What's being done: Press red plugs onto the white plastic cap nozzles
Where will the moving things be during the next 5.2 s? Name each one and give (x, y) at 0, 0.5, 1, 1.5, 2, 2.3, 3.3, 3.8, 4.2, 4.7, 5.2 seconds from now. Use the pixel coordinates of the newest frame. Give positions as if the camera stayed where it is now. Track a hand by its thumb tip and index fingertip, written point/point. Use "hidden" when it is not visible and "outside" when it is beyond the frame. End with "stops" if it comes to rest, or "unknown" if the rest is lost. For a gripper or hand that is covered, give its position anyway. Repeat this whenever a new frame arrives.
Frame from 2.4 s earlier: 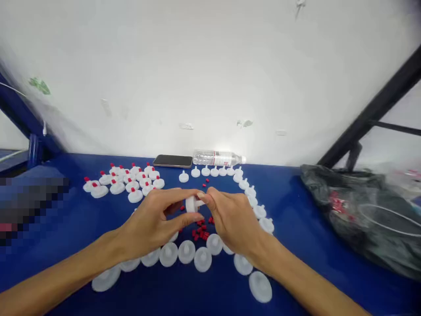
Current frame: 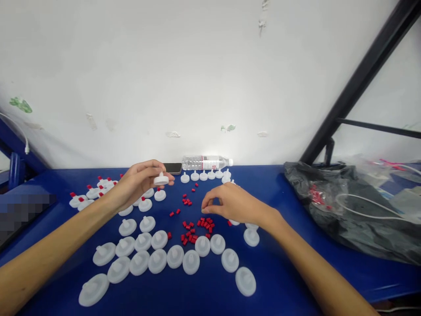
white plastic nozzle cap: (161, 180) (155, 184) (168, 192) (171, 197) (177, 203) (177, 206) (178, 200) (178, 205) (175, 208) stops
left hand: (167, 168)/(165, 171) (161, 178)/(171, 171) (174, 189)/(180, 188) (180, 202)/(183, 191) (187, 211)/(189, 200) (187, 212)/(189, 202) (184, 206)/(187, 189) (182, 212)/(188, 193) (178, 213)/(188, 197) (180, 217)/(186, 200) (179, 212)/(185, 198)
right hand: (205, 210)/(204, 212) (203, 218)/(203, 219) (201, 208)/(202, 211) (197, 202)/(192, 200) (195, 198)/(186, 197) (194, 197)/(191, 197) (186, 201)/(192, 206) (190, 201)/(192, 217) (188, 202)/(196, 224) stops

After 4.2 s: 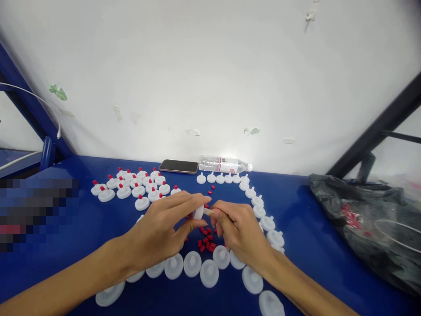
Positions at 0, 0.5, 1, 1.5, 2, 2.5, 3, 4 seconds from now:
left hand: (201, 217)/(214, 201) (202, 221)/(210, 204) (202, 216)/(209, 202) (205, 212)/(207, 192) (211, 212)/(204, 229) (211, 223)/(211, 213) (205, 218)/(208, 201) unknown
right hand: (211, 206)/(218, 232) (209, 208)/(218, 233) (208, 206)/(216, 231) (211, 194)/(225, 225) (217, 205)/(218, 222) (221, 211)/(219, 229) (212, 207)/(220, 226) (229, 192)/(236, 218)

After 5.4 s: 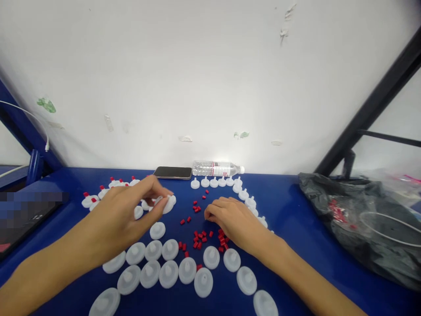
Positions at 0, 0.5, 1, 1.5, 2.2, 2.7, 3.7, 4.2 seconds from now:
white plastic nozzle cap: (168, 204) (167, 195) (171, 210) (180, 204) (189, 217) (191, 217) (187, 224) (173, 204)
small red plug: hidden hidden hidden hidden (207, 210) (206, 213) (187, 204) (180, 200)
left hand: (170, 201)/(165, 202) (177, 190)/(172, 203) (183, 210)/(179, 210) (185, 210)/(189, 193) (190, 225)/(197, 204) (189, 223)/(198, 202) (192, 232)/(199, 221) (182, 206)/(181, 202)
right hand: (212, 216)/(209, 220) (209, 218)/(210, 217) (213, 206)/(213, 211) (212, 207)/(204, 203) (196, 216)/(211, 213) (196, 217)/(209, 228) (201, 219)/(204, 237) (215, 197)/(222, 216)

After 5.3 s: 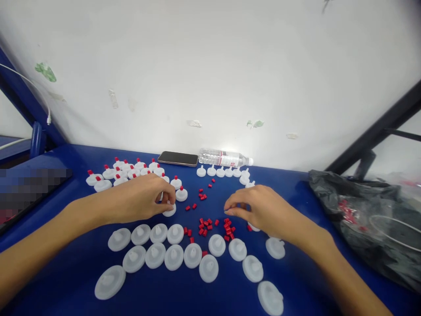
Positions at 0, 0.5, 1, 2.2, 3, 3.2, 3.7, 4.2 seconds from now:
white plastic nozzle cap: (169, 209) (181, 186) (177, 218) (174, 201) (192, 206) (193, 203) (195, 205) (195, 208)
small red plug: hidden hidden hidden (219, 205) (207, 209) (208, 203) (210, 207) (210, 209)
left hand: (171, 205)/(171, 209) (189, 179)/(175, 186) (183, 170)/(177, 186) (182, 212)/(181, 203) (199, 220)/(206, 203) (199, 218)/(206, 195) (204, 220)/(208, 195) (198, 220)/(213, 198)
right hand: (228, 210)/(225, 212) (232, 214)/(226, 221) (231, 202)/(227, 210) (223, 205)/(215, 202) (205, 213)/(204, 204) (205, 208)/(208, 208) (216, 207)/(211, 215) (219, 209)/(211, 221)

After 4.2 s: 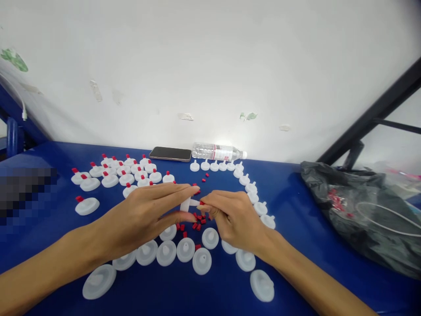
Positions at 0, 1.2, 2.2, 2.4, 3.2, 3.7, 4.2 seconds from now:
white plastic nozzle cap: (186, 204) (156, 178) (159, 185) (162, 186) (165, 190) (166, 190) hidden
small red plug: (202, 204) (163, 168) hidden hidden hidden (164, 184) hidden
left hand: (189, 216)/(203, 192) (169, 173)/(167, 173) (167, 182)/(163, 186) (169, 182)/(165, 186) (171, 191)/(157, 200) (160, 215)/(154, 216) (168, 200)/(168, 204)
right hand: (211, 203)/(203, 216) (210, 197)/(224, 216) (205, 204)/(219, 221) (204, 204)/(219, 221) (203, 200)/(202, 201) (214, 211)/(213, 211) (210, 231)/(210, 227)

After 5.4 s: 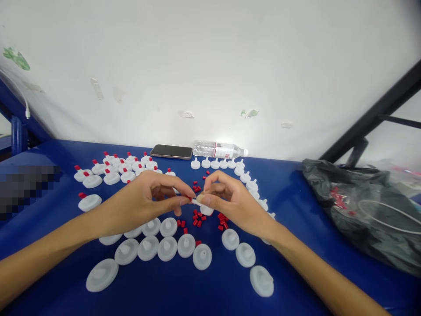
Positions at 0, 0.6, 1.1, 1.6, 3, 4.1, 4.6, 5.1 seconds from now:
white plastic nozzle cap: (205, 205) (202, 192) (200, 197) (199, 199) hidden (165, 202) stops
white plastic nozzle cap: (168, 227) (168, 227) (168, 227) (168, 227) (172, 223) (209, 192) (206, 195) (203, 196)
small red plug: (190, 199) (190, 189) (186, 196) (185, 196) hidden hidden hidden hidden
small red plug: hidden hidden hidden hidden (185, 221) (185, 221) (188, 222) (193, 185)
left hand: (192, 201)/(197, 201) (189, 193)/(195, 188) (175, 195)/(184, 200) (180, 196)/(190, 199) (175, 220)/(170, 223) (182, 219)/(187, 223) (185, 226)/(189, 233) (188, 184)/(189, 183)
right hand: (196, 199)/(206, 194) (196, 211)/(202, 186) (194, 210)/(196, 191) (194, 210)/(194, 192) (214, 210)/(210, 213) (208, 201)/(211, 191) (207, 204)/(211, 192) (204, 206)/(209, 194)

